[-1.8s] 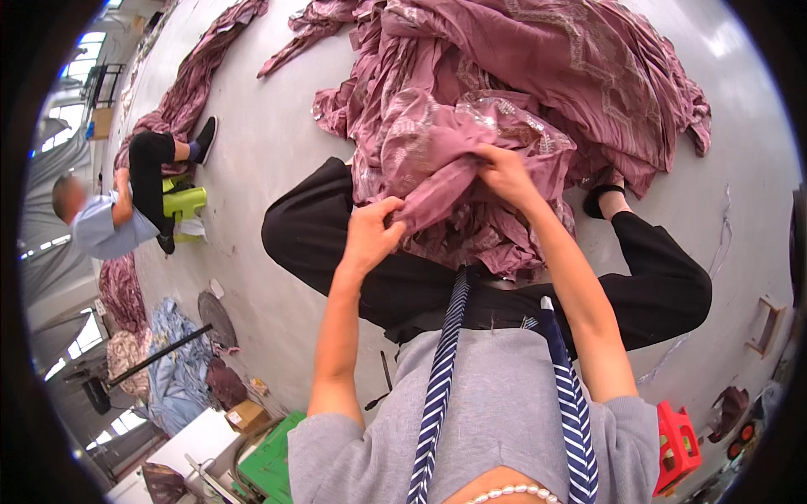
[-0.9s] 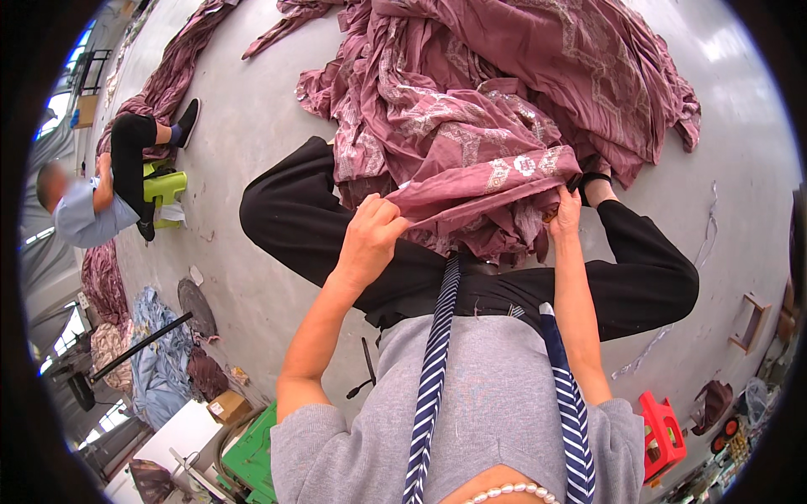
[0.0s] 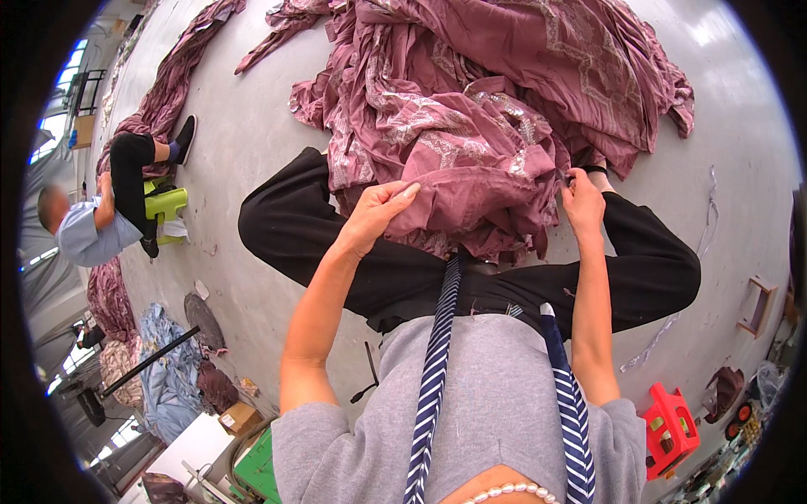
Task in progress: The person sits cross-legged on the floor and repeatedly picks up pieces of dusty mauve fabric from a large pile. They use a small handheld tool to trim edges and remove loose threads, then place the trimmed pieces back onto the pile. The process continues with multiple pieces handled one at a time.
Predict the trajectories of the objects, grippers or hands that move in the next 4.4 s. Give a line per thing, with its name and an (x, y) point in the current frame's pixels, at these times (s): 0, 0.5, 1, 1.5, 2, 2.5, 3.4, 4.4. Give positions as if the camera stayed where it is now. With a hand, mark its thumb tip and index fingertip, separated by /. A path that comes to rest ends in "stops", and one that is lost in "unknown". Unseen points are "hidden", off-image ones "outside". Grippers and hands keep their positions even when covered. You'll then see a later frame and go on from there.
small scissors: (566, 184) (483, 203) (472, 203) (488, 201) hidden hidden hidden hidden
mauve embroidered fabric piece: (473, 170) (476, 165) (480, 165) (482, 164) (476, 175) (606, 40) (571, 61) (571, 61)
mauve embroidered fabric piece: hidden hidden hidden hidden hidden (445, 146) (459, 129) (475, 128)
left hand: (413, 191)/(424, 190) (411, 183)/(426, 175) (433, 196)/(447, 196) (424, 189)/(438, 189) (402, 198)/(410, 201) (397, 186)/(392, 182) (403, 88)/(403, 88) (440, 150)/(439, 140)
right hand: (564, 184)/(571, 174) (475, 212)/(490, 193) (467, 211)/(480, 194) (467, 233)/(486, 163) (494, 234)/(487, 225) unknown

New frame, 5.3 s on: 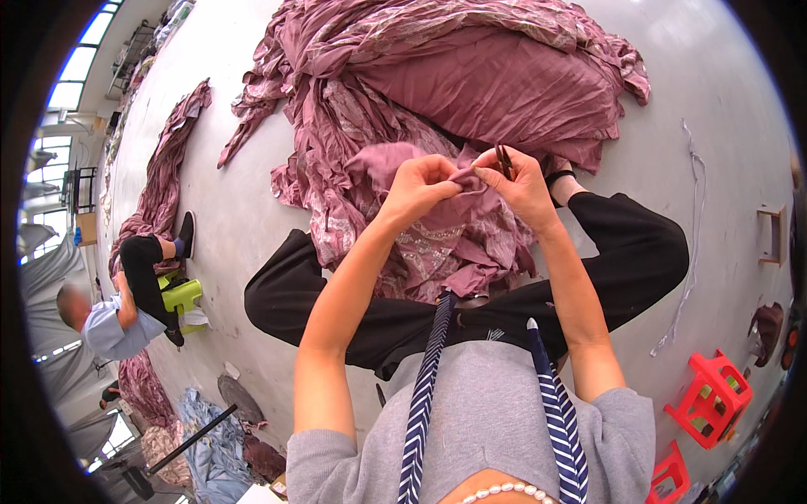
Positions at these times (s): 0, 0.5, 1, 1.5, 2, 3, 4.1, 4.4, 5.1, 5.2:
small scissors: (506, 164) (490, 204) (509, 205) (481, 237) (503, 221) (593, 214) (454, 69) (539, 157) (481, 205) (469, 216)
mauve embroidered fabric piece: (429, 195) (424, 212) (430, 221) (428, 220) (431, 223) (451, 197) (363, 161) (405, 176) (398, 166) (398, 169)
left hand: (454, 189)/(460, 180) (438, 199)/(425, 199) (427, 233)/(444, 217) (426, 226)/(423, 216) (415, 248)/(421, 236) (399, 232)/(388, 219) (248, 206)/(254, 193) (286, 207)/(292, 201) (413, 197)/(425, 197) (429, 184)/(440, 192)
right hand: (480, 171)/(478, 167) (449, 218)/(478, 191) (491, 200)/(488, 197) (457, 233)/(461, 229) (477, 221)/(478, 224) (599, 184)/(591, 191) (446, 12)/(429, 18) (521, 156)/(528, 153) (478, 206)/(472, 183) (475, 218)/(460, 196)

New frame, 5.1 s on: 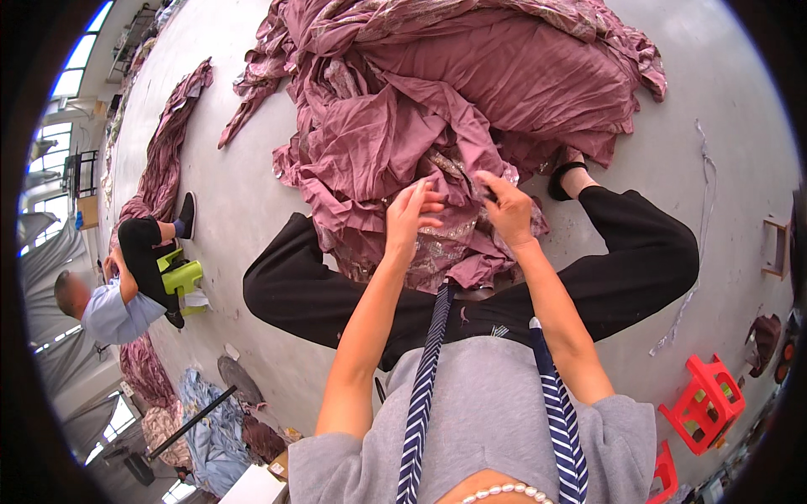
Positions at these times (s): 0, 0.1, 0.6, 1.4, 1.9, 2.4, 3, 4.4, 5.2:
small scissors: (489, 195) (476, 206) (463, 228) (469, 230) (479, 187) (499, 196) (505, 191) (495, 204) (488, 206)
mauve embroidered fabric piece: (403, 151) (403, 155) (412, 153) (410, 147) (404, 161) (407, 162) (406, 167) (412, 175) (411, 174)
left hand: (419, 185)/(431, 184) (436, 172)/(447, 180) (470, 163)/(450, 162) (446, 146)/(451, 148) (429, 164)/(438, 163) (443, 173)/(453, 176) (442, 199)/(451, 153) (447, 187)/(459, 190) (455, 187)/(467, 191)
right hand: (487, 196)/(481, 173) (483, 208)/(468, 186) (466, 224)/(456, 213) (469, 230)/(464, 211) (471, 191)/(483, 181) (477, 190)/(491, 179) (484, 188)/(481, 183) (485, 213)/(502, 197) (481, 208)/(495, 194)

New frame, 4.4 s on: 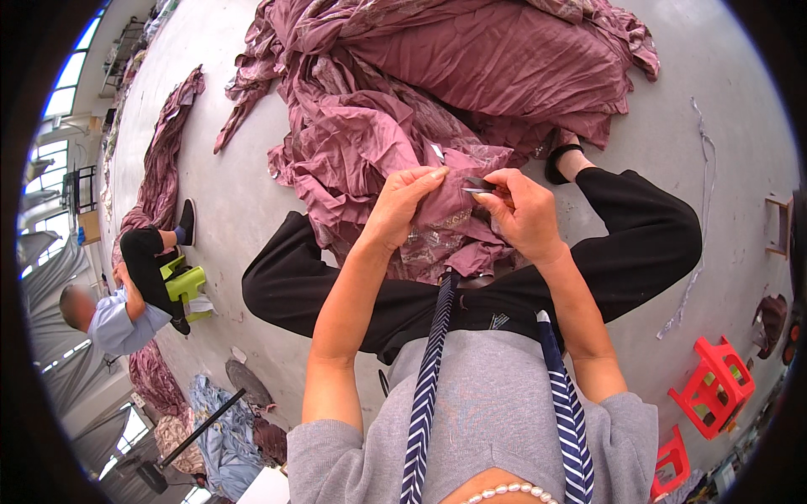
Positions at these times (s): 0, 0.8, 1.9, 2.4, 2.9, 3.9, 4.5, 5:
small scissors: (487, 188) (480, 189) (689, 193) hidden hidden (445, 72) (489, 162) hidden
mauve embroidered fabric piece: (397, 161) (395, 160) (428, 158) (431, 135) (498, 52) stops
mauve embroidered fabric piece: hidden hidden hidden hidden (418, 177) (434, 140) (423, 162) (428, 154)
left hand: (437, 174)/(449, 175) (445, 173)/(458, 176) (316, 198)/(318, 199) (402, 230)/(397, 224) (403, 227)/(396, 220) (443, 228)/(452, 230) (381, 210)/(366, 200) (422, 189)/(412, 171)
right hand: (477, 197)/(494, 180) (473, 193)/(486, 177) (679, 185)/(670, 155) (548, 113)/(537, 99) (548, 96)/(550, 96) (445, 27)/(424, 21) (471, 163)/(473, 167) (438, 166)/(442, 160)

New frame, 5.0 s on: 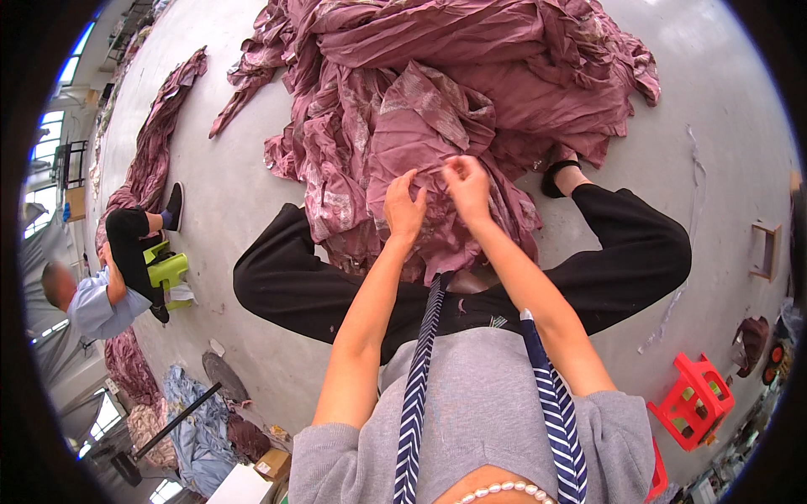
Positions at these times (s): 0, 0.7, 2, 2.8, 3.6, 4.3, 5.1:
small scissors: hidden hidden (505, 38) (594, 103) hidden hidden (556, 142)
mauve embroidered fabric piece: (431, 157) (429, 152) (433, 143) (474, 176) (459, 190) (445, 177) (467, 185)
left hand: (423, 191)/(414, 173) (450, 191)/(422, 150) (368, 145)/(360, 137) (413, 212)/(428, 206) (423, 227)/(425, 212) (419, 176)/(430, 167) (400, 182)/(407, 188)
right hand: (442, 169)/(446, 164) (447, 150)/(453, 148) (478, 19)/(475, 26) (586, 80)/(585, 83) (497, 141)/(493, 140) (508, 159)/(507, 116) (538, 141)/(537, 147)

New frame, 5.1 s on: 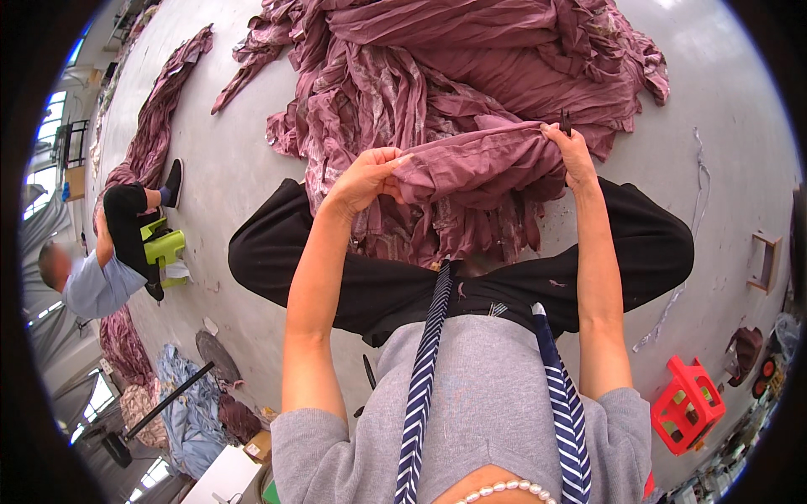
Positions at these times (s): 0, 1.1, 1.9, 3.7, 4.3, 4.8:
small scissors: (565, 129) (486, 154) (495, 157) hidden (498, 190) (484, 214)
mauve embroidered fabric piece: (473, 166) (455, 171) (454, 169) (588, 89) (530, 102) (530, 102)
left hand: (405, 158)/(412, 165) (417, 166)/(434, 167) (420, 169)/(432, 174) (394, 193)/(389, 188) (404, 167)/(409, 175) (406, 201)/(407, 193)
right hand: (546, 127)/(546, 132) (473, 158)/(480, 147) (476, 159)/(490, 145) (740, 79)/(746, 68) (491, 191)/(492, 179) (469, 213)/(470, 211)

